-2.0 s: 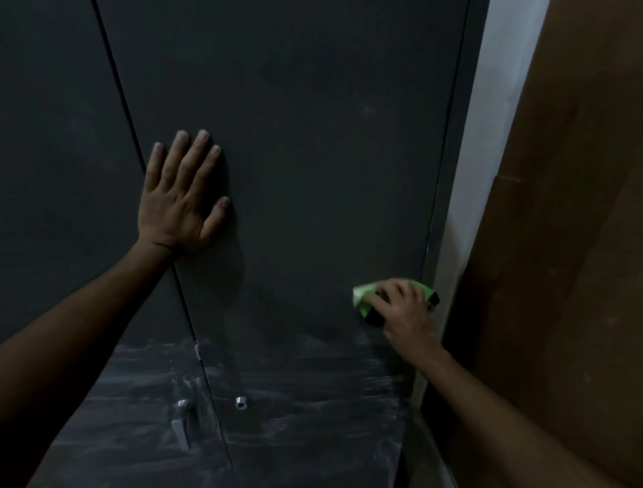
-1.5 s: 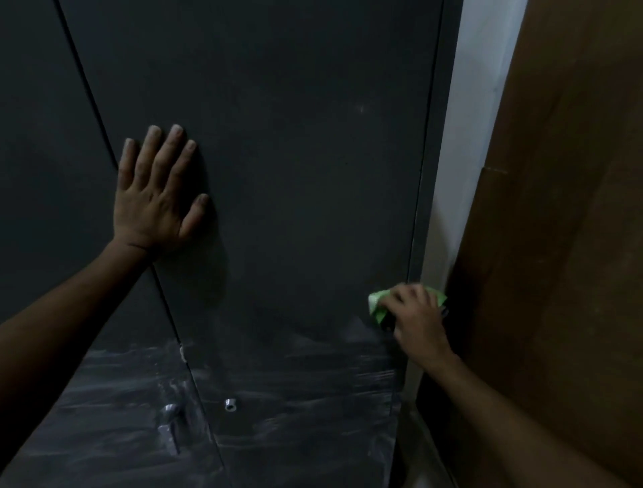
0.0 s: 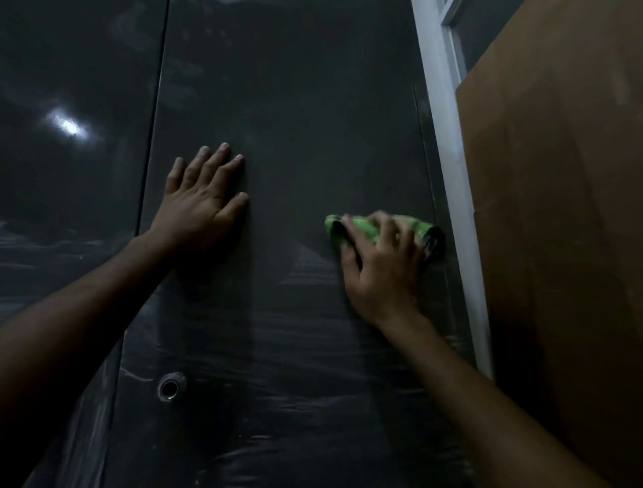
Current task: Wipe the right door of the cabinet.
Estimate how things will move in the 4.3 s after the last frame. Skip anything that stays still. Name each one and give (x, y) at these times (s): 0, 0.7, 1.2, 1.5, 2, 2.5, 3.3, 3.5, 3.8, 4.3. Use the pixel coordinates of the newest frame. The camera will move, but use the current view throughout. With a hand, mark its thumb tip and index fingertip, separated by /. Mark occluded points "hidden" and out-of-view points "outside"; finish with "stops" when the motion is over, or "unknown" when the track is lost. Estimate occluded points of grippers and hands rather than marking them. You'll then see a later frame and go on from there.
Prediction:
green and black cleaning cloth: (383, 231) (413, 233) (404, 287) (409, 257) (392, 313) (418, 365) (330, 316) (372, 265) (308, 335) (308, 363)
left hand: (243, 194)/(235, 154) (245, 197)/(236, 156) (203, 253)/(199, 214) (171, 326)/(156, 276) (172, 332)/(156, 274) stops
right hand: (347, 243)/(351, 216) (388, 236)/(394, 210) (375, 297)/(383, 283) (381, 259)/(393, 254) (365, 322)/(372, 309) (389, 383)/(387, 358) (307, 336)/(310, 318) (348, 268)/(355, 259) (282, 367)/(283, 347) (285, 402)/(282, 378)

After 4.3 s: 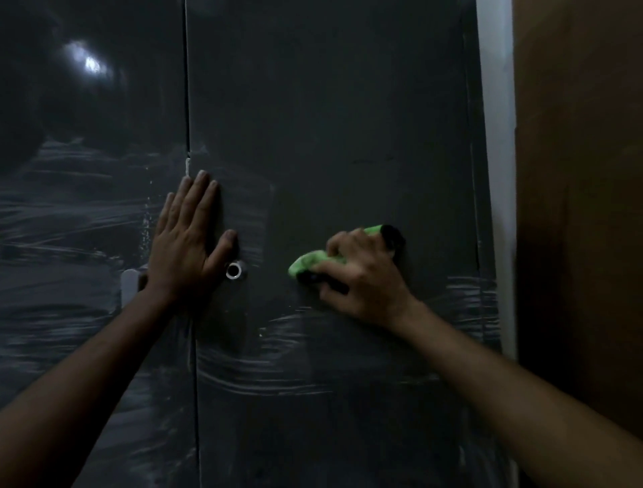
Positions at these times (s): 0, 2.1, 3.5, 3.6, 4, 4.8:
green and black cleaning cloth: (342, 254) (469, 328) (423, 309) (413, 274) (392, 299) (329, 308)
right hand: (324, 282)/(320, 266) (446, 339)/(454, 324) (399, 334)/(403, 314) (390, 283)/(403, 275) (362, 309)/(372, 297) (305, 335)/(311, 318)

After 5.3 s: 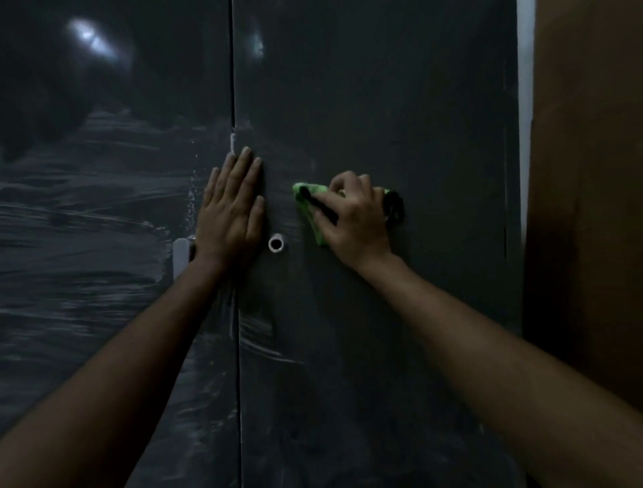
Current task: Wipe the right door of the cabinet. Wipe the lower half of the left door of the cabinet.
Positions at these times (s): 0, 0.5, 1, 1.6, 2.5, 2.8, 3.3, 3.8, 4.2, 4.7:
green and black cleaning cloth: (337, 202) (329, 154) (295, 147) (280, 156) (369, 224) (345, 264) (234, 261) (195, 243) (190, 234) (195, 214)
left hand: (259, 198)/(252, 158) (256, 195)/(248, 156) (258, 193)/(237, 153) (272, 198)/(221, 152) (273, 199)/(242, 164) (264, 197)/(249, 176) (248, 253)/(244, 243) (199, 257)/(176, 213) (194, 252)/(169, 217) (202, 230)/(164, 189)
right hand: (315, 206)/(316, 194) (305, 153)/(307, 147) (270, 152)/(269, 139) (259, 183)/(249, 174) (343, 249)/(350, 224) (328, 284)/(308, 261) (247, 251)/(228, 237) (301, 247)/(306, 218) (302, 268)/(305, 226) (302, 266)/(304, 224)

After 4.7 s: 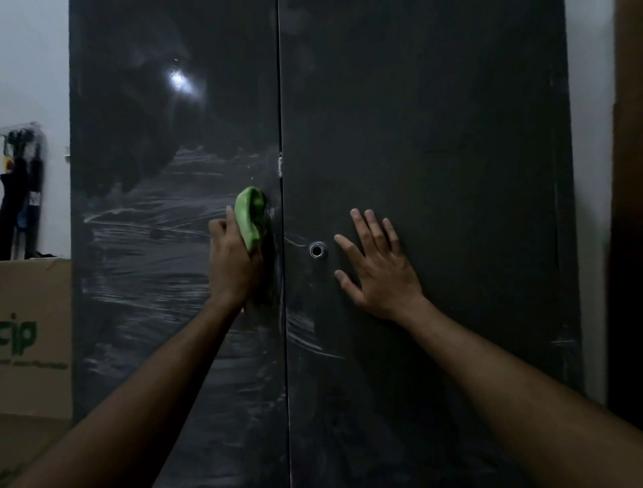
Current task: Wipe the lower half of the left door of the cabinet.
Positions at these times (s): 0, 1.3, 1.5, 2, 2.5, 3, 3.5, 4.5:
green and black cleaning cloth: (250, 226) (295, 229) (299, 317) (307, 355) (316, 321) (295, 359) (198, 296) (211, 241)
left hand: (256, 239)/(227, 207) (296, 250)/(290, 224) (307, 337)/(296, 308) (309, 373)/(317, 338) (317, 336)/(320, 304) (292, 374)/(301, 345) (198, 315)/(193, 296) (202, 254)/(204, 231)
right hand: (340, 270)/(342, 233) (344, 265)/(344, 237) (347, 263)/(344, 237) (355, 265)/(345, 245) (385, 255)/(362, 231) (373, 254)/(361, 231) (340, 264)/(350, 231) (336, 266)/(351, 232)

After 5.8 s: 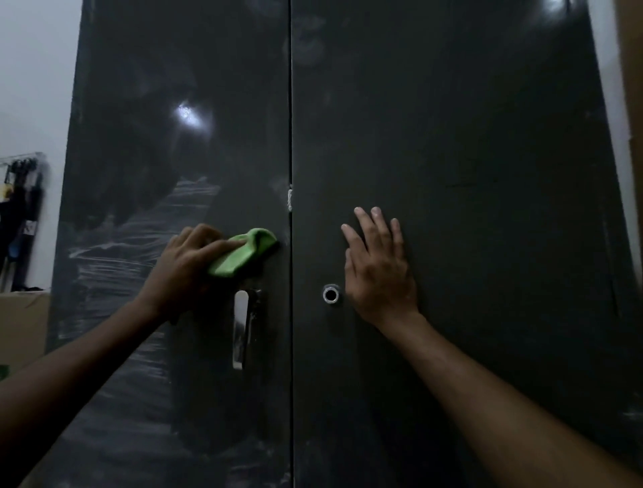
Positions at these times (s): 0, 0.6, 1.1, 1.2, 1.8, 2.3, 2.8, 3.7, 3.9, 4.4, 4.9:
green and black cleaning cloth: (237, 256) (245, 251) (263, 217) (257, 182) (166, 193) (133, 191) (105, 218) (82, 250) (94, 228) (112, 241) (132, 283)
left hand: (234, 277)/(241, 242) (248, 262)/(257, 237) (264, 231)/(269, 208) (257, 197)/(260, 174) (172, 209)/(168, 206) (143, 204)/(129, 209) (120, 228)/(108, 238) (92, 267)/(78, 263) (110, 243)/(96, 247) (122, 256)/(113, 262) (124, 306)/(116, 295)
right hand: (354, 253)/(351, 224) (352, 253)/(349, 224) (352, 253)/(350, 224) (351, 254)/(349, 225) (350, 253)/(349, 224) (341, 250)/(348, 222) (320, 256)/(332, 226) (296, 262)/(314, 231) stops

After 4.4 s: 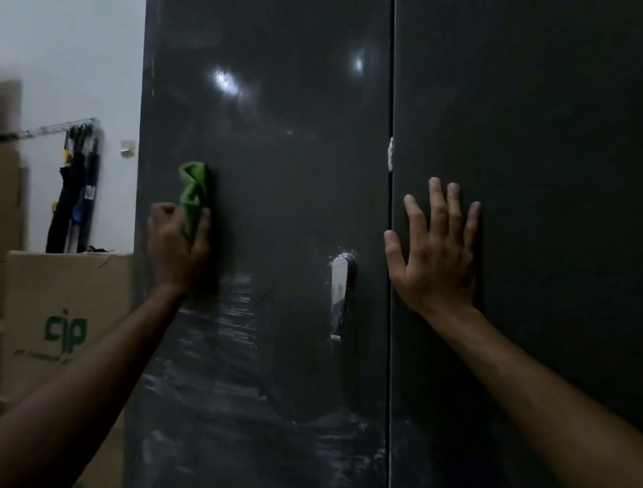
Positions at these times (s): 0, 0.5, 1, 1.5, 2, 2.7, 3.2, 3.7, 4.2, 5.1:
green and black cleaning cloth: (193, 201) (212, 246) (210, 294) (238, 326) (258, 306) (191, 289) (153, 331) (121, 323) (151, 333) (153, 375)
left hand: (205, 218)/(192, 224) (207, 269)/(196, 258) (203, 317)/(192, 287) (239, 344)/(236, 300) (255, 324)/(246, 288) (191, 323)/(175, 301) (161, 364)/(151, 360) (141, 347)/(122, 356) (171, 362)/(158, 363) (154, 413)/(146, 405)
right hand: (393, 229)/(417, 195) (392, 230)/(416, 196) (390, 230)/(416, 195) (391, 231)/(416, 196) (387, 237)/(399, 208) (309, 302)/(326, 300) (303, 300)/(318, 303) (286, 301)/(314, 302) (287, 302)/(314, 300) (294, 297)/(314, 298)

